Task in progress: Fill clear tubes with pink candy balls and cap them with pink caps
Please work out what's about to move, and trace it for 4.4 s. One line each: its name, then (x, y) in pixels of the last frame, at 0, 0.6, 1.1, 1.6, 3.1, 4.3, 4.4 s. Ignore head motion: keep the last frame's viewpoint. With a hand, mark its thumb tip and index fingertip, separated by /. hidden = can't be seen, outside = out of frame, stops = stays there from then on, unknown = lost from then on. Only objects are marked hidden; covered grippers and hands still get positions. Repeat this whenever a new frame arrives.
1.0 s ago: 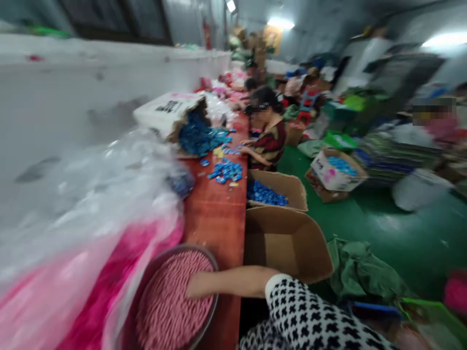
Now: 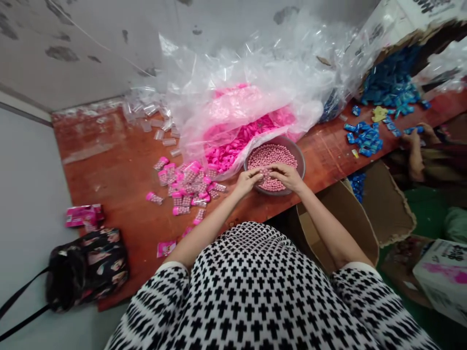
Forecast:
clear plastic tube: (264, 173) (267, 166) (265, 159) (257, 149) (269, 161) (268, 155) (268, 156)
pink cap: hidden hidden hidden hidden (276, 161) (272, 150) (277, 144)
left hand: (265, 176)/(266, 169) (267, 169)/(268, 166) (263, 157)/(262, 155) (256, 146)/(256, 145) (267, 163)/(268, 157) (269, 156)/(267, 154) (268, 155)/(266, 153)
right hand: (270, 174)/(265, 169) (270, 170)/(270, 168) (270, 129)/(269, 132) (267, 119)/(266, 117) (281, 163)/(272, 161) (278, 156)/(273, 152) (281, 150)/(275, 146)

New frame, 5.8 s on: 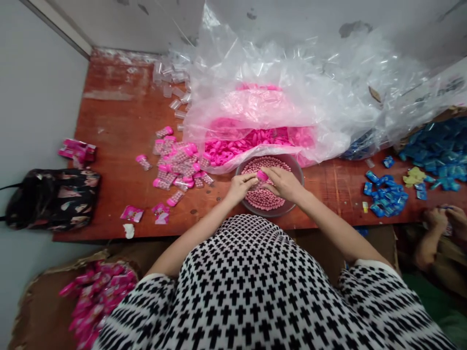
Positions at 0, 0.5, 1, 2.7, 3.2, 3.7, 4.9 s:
clear plastic tube: (258, 179) (255, 179) (181, 169) hidden hidden hidden hidden
pink cap: (262, 176) (257, 173) (189, 164) hidden hidden hidden hidden
handful of empty clear tubes: hidden hidden hidden (273, 56) (278, 6) (312, 97) (257, 197)
left hand: (260, 180)/(261, 176) (260, 178)/(260, 177) (187, 167)/(188, 162) (272, 47)/(263, 43) outside (311, 105)/(306, 97) (263, 190)/(266, 190)
right hand: (262, 185)/(258, 169) (254, 185)/(257, 168) (248, 185)/(244, 173) (283, 45)/(286, 52) unknown

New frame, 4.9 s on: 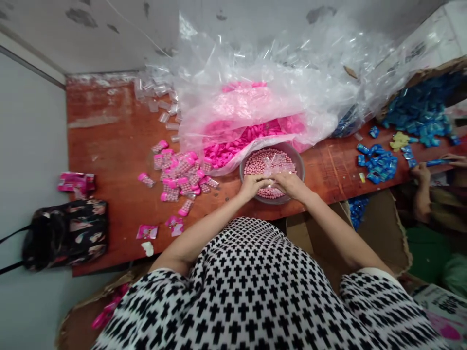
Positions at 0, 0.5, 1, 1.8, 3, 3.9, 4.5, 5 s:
clear plastic tube: hidden (265, 182) (266, 164) (249, 166) (234, 165) (245, 164) (244, 167) (242, 172)
pink cap: hidden hidden hidden hidden hidden (255, 165) (247, 163) (247, 171)
left hand: (269, 181)/(271, 181) (254, 190)/(240, 173) unknown
right hand: (272, 186)/(267, 179) (265, 183)/(264, 181) (267, 161)/(265, 163) (250, 170)/(249, 165) (269, 123)/(273, 125) (257, 161)/(255, 163) (249, 166)/(248, 160) (246, 176)/(247, 176)

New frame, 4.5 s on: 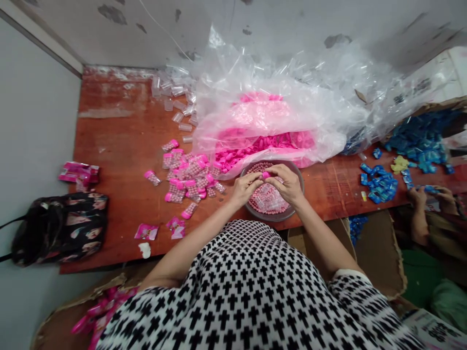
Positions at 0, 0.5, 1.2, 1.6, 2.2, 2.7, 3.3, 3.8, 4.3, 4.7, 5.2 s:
clear plastic tube: (260, 178) (258, 183) (258, 184) (250, 198) (188, 177) hidden hidden hidden hidden hidden hidden
pink cap: (266, 175) (263, 183) (265, 185) (255, 196) (196, 174) hidden hidden hidden hidden hidden hidden
clear plastic tube: hidden hidden hidden hidden (268, 189) (272, 184) (273, 179) (271, 175) (258, 183) (263, 183) (248, 188)
left hand: (263, 181)/(265, 175) (261, 186)/(264, 181) (260, 188)/(261, 182) (253, 197)/(256, 193) (199, 179)/(197, 172) (270, 189)/(272, 187) (267, 192)/(268, 185) (251, 183)/(253, 181) (254, 186)/(254, 179) (261, 185)/(261, 180) (253, 187)/(253, 185)
right hand: (268, 179)/(266, 172) (262, 187)/(262, 187) (272, 183)/(269, 178) (255, 194)/(252, 195) (270, 187)/(271, 184) (276, 185)/(275, 180) (277, 175)/(279, 170) (271, 177)/(267, 178) (262, 186)/(262, 182) (265, 188)/(263, 179) (286, 145)/(282, 144)

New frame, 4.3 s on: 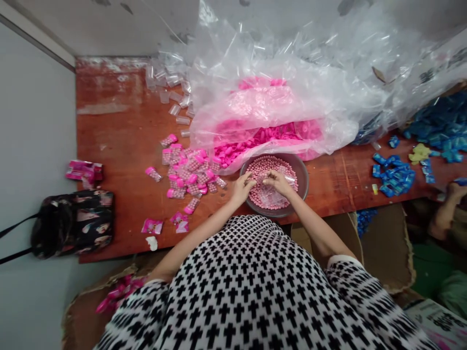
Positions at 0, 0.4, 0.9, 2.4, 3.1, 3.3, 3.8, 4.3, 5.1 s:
clear plastic tube: (259, 179) (263, 179) (247, 184) (254, 186) (252, 196) (245, 198) (197, 169) hidden hidden
pink cap: hidden hidden (290, 134) (259, 185) (258, 194) (250, 196) (200, 162) hidden hidden
left hand: (254, 182)/(255, 174) (261, 182)/(262, 176) (252, 184)/(253, 181) (257, 187)/(260, 182) (254, 195)/(260, 192) (247, 197)/(253, 193) (205, 173)/(206, 164) (216, 167)/(217, 161) (212, 175)/(212, 170)
right hand: (263, 182)/(264, 177) (265, 185)/(263, 175) (289, 136)/(285, 135) (260, 192)/(258, 183) (257, 193)/(253, 192) (251, 192)/(244, 195) (247, 195)/(247, 195) (254, 196)/(255, 196) (272, 187)/(270, 182)

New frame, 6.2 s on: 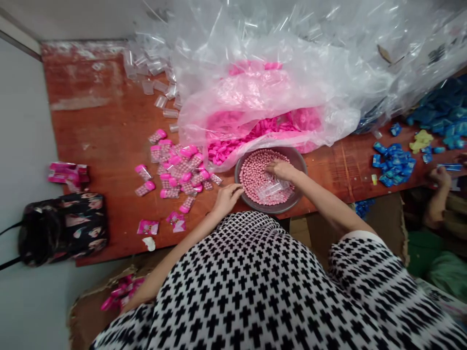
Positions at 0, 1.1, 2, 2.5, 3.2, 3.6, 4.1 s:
clear plastic tube: (269, 171) (258, 180) (246, 173) (222, 183) (208, 163) (227, 169) (231, 174)
pink cap: hidden hidden hidden (226, 150) (227, 160) (238, 166) (239, 172)
left hand: (243, 190)/(244, 188) (255, 181)/(255, 175) (245, 180)/(246, 170) (223, 185)/(225, 180) (208, 164)/(210, 160) (224, 173)/(225, 166) (233, 177)/(235, 169)
right hand: (271, 172)/(267, 172) (259, 183)/(261, 180) (249, 176)/(243, 173) (226, 152)/(226, 153) (237, 168)/(236, 168) (238, 179)/(243, 177) (241, 180)/(242, 177)

